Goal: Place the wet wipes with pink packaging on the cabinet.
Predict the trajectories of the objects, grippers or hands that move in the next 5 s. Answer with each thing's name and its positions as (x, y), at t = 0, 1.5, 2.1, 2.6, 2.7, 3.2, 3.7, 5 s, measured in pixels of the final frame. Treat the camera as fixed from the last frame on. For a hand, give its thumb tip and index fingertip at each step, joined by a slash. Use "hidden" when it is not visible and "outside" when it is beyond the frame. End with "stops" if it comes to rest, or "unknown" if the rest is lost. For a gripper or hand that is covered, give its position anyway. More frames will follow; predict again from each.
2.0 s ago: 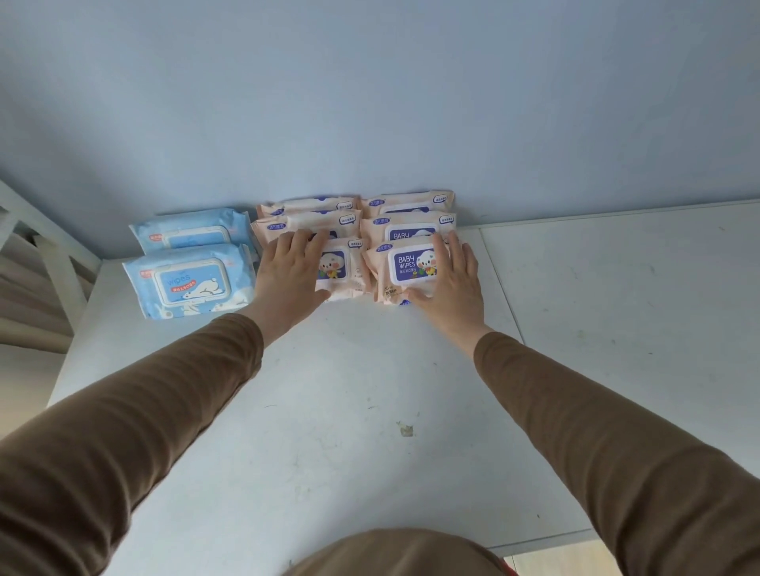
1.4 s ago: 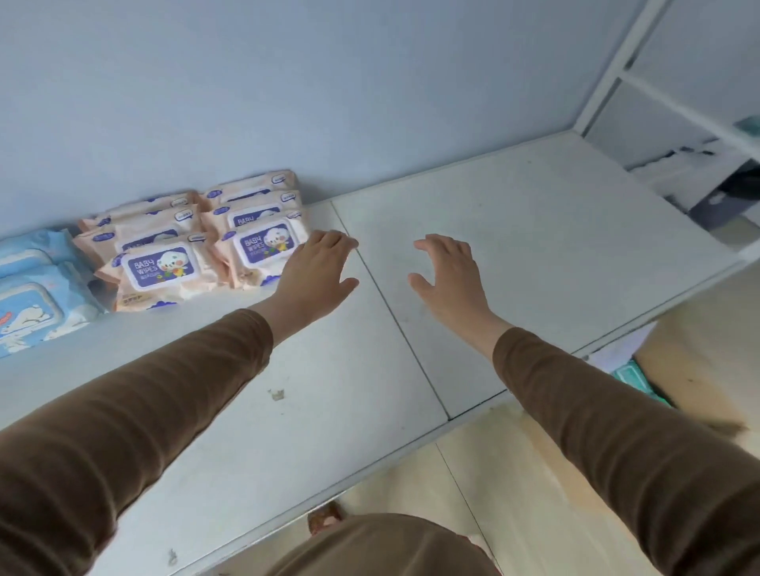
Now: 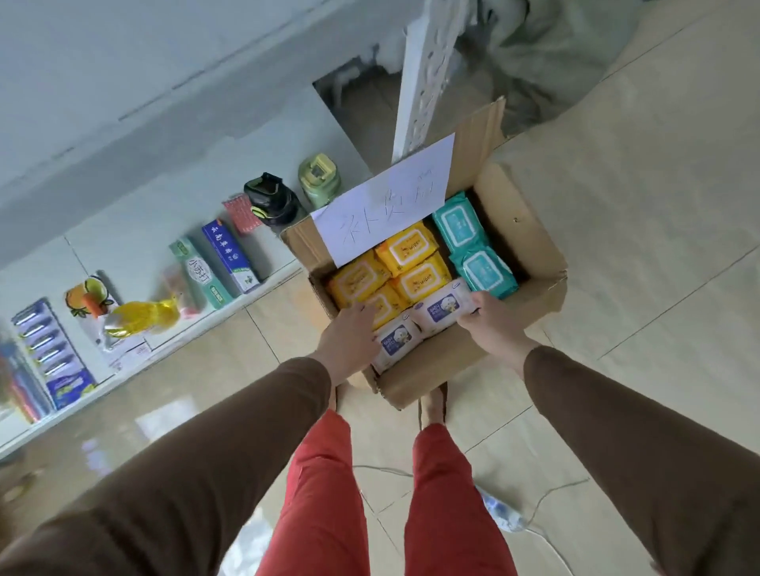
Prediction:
pink baby wipes pack: (395, 341) (394, 344) (17, 442) outside outside outside outside outside
pink baby wipes pack: (444, 308) (433, 313) (171, 290) outside outside outside outside outside
left hand: (373, 337)/(376, 303) (403, 341)/(386, 334) (27, 453)/(25, 405) outside outside outside outside outside
right hand: (459, 313)/(467, 296) (435, 316)/(436, 301) (203, 294)/(179, 276) outside outside outside outside outside

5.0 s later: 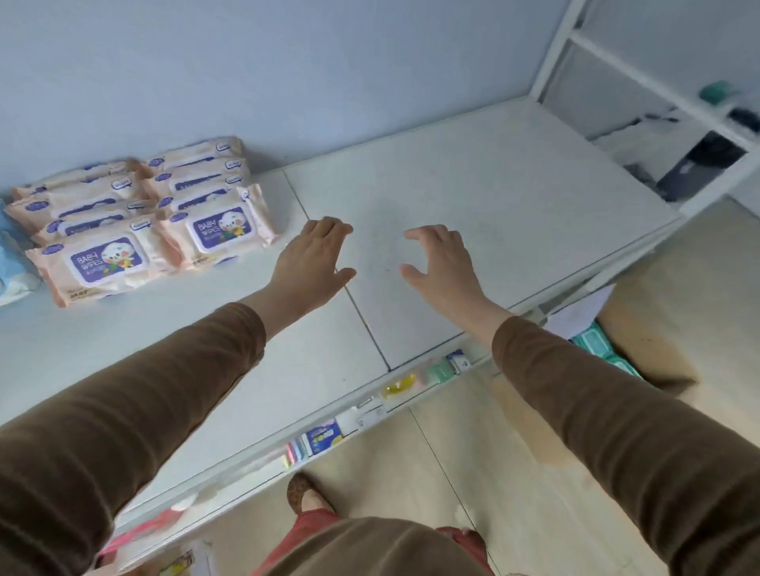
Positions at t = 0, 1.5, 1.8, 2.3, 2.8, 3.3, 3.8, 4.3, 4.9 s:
pink baby wipes pack: (561, 428) (561, 428) (560, 425) (558, 427) (560, 433) (587, 395) (508, 371) (299, 314) (120, 288)
pink baby wipes pack: (589, 406) (589, 406) (589, 406) (582, 411) (589, 411) (638, 368) (569, 307) (390, 254) (241, 249)
left hand: (351, 271)/(348, 229) (595, 424)/(582, 415) (566, 435)/(553, 425) (563, 431)/(546, 419) (573, 437)/(553, 430) (601, 399)/(576, 389) (518, 381)/(496, 352) (306, 322)/(289, 297) (120, 289)/(95, 254)
right hand: (406, 265)/(410, 236) (627, 399)/(622, 395) (599, 409)/(602, 404) (587, 405)/(597, 394) (591, 409)/(589, 404) (656, 368)/(633, 361) (603, 311)/(575, 297) (413, 252)/(394, 239) (250, 245)/(245, 231)

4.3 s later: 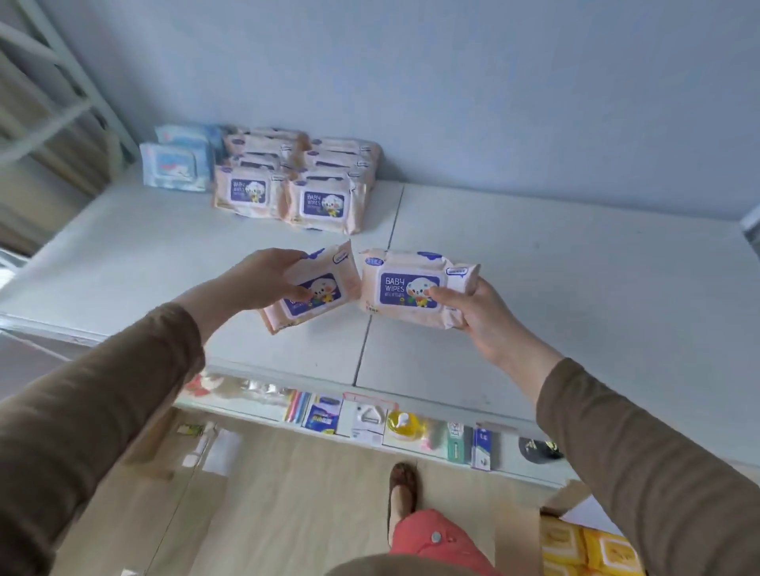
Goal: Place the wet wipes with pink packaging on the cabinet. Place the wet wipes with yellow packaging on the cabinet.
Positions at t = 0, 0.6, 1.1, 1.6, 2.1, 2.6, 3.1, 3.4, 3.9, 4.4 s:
pink baby wipes pack: (311, 289) (242, 213) (243, 204) (247, 201) (243, 203) stops
pink baby wipes pack: (417, 289) (325, 226) stops
left hand: (308, 296)/(313, 272) (236, 211)/(242, 183) (247, 225)/(266, 180) (255, 219)/(268, 170) (253, 226)/(266, 182) (261, 229)/(273, 187) (353, 280)/(368, 249) (492, 414)/(513, 381) (619, 560)/(634, 533) outside/(608, 555)
right hand: (427, 295)/(426, 276) (327, 224)/(335, 214) (310, 243)/(331, 201) (311, 237)/(331, 191) (305, 250)/(310, 226) (301, 258)/(305, 229) (406, 304)/(411, 279) (566, 474)/(570, 440) outside outside

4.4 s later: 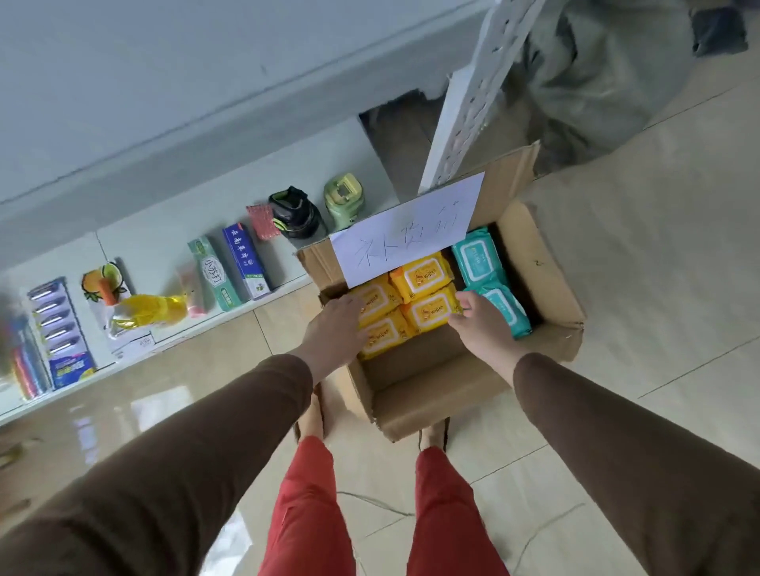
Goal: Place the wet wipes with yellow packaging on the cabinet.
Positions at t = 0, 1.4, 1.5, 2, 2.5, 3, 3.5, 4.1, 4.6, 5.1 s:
yellow baby wipes pack: (373, 298) (373, 330) (354, 338) outside outside outside outside outside outside outside
yellow baby wipes pack: (422, 274) (433, 300) (426, 302) outside outside outside outside outside outside outside
left hand: (366, 329)/(364, 299) (375, 339)/(359, 315) (355, 347)/(336, 316) outside outside outside outside outside outside outside
right hand: (449, 314)/(456, 295) (434, 305)/(439, 289) (429, 309)/(433, 286) outside outside outside outside outside outside (128, 183)/(135, 110)

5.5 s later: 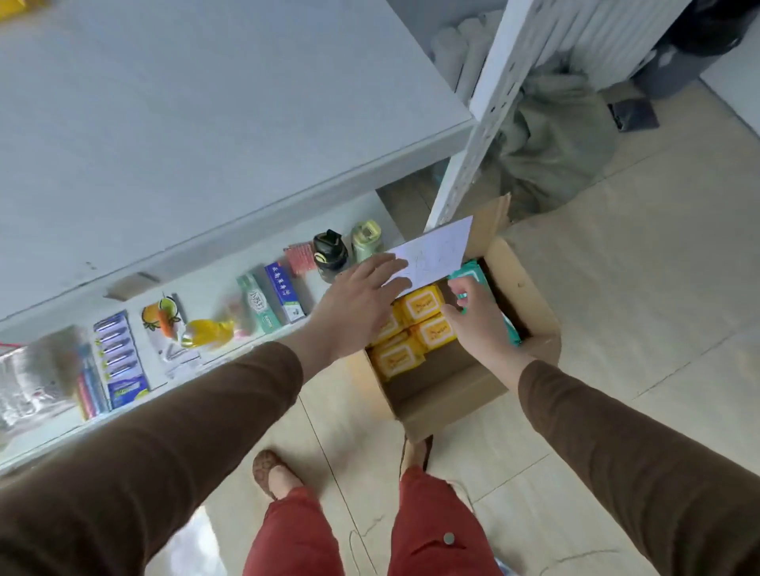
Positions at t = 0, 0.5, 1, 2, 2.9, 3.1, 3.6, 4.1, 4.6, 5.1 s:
yellow baby wipes pack: (398, 356) (398, 356) (403, 355) (363, 304) outside outside outside outside outside outside
yellow baby wipes pack: (435, 330) (435, 330) (435, 331) (437, 276) outside outside outside outside outside outside
left hand: (385, 307)/(404, 284) (400, 353)/(402, 333) (401, 369)/(395, 342) (367, 316)/(345, 286) outside outside outside outside outside (254, 272)/(267, 237)
right hand: (445, 305)/(449, 287) (456, 339)/(464, 328) (433, 334)/(455, 319) (440, 285)/(443, 270) outside outside outside outside (54, 95)/(60, 58) (347, 257)/(350, 236)

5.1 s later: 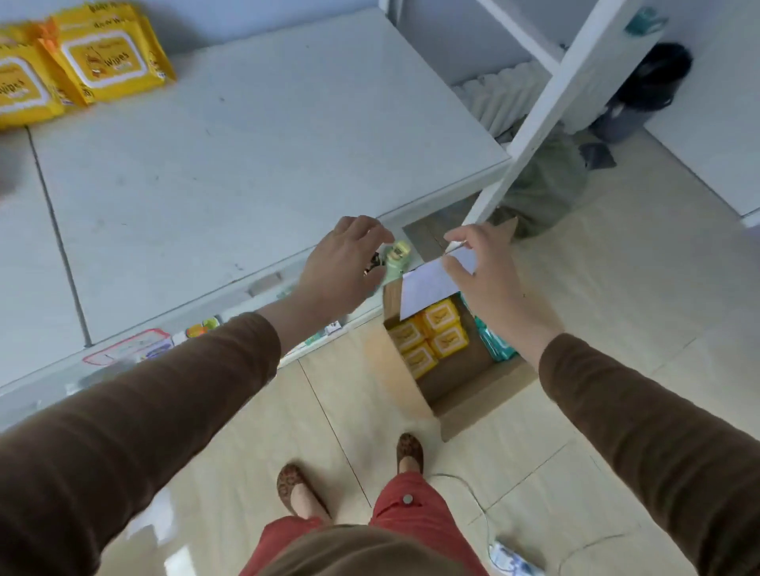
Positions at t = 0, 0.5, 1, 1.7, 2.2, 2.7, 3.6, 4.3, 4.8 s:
yellow baby wipes pack: (419, 360) (419, 360) (423, 358) (427, 379) (432, 340) (250, 301) (17, 104) stops
yellow baby wipes pack: (449, 341) (449, 341) (450, 339) (448, 345) (472, 307) (335, 229) (129, 67) (118, 70) (114, 71)
left hand: (378, 268)/(386, 242) (447, 344)/(442, 325) (422, 364)/(415, 353) (435, 376)/(418, 373) (441, 336)/(418, 315) (263, 299)/(237, 251) (30, 107)/outside (31, 104)/(3, 63) (89, 132)/(72, 96)
right hand: (449, 255)/(449, 240) (504, 331)/(503, 319) (468, 345)/(468, 342) (447, 346)/(453, 344) (477, 312)/(477, 298) (346, 230)/(342, 220) (143, 77)/(141, 53) (131, 76)/(156, 67) (185, 119)/(189, 92)

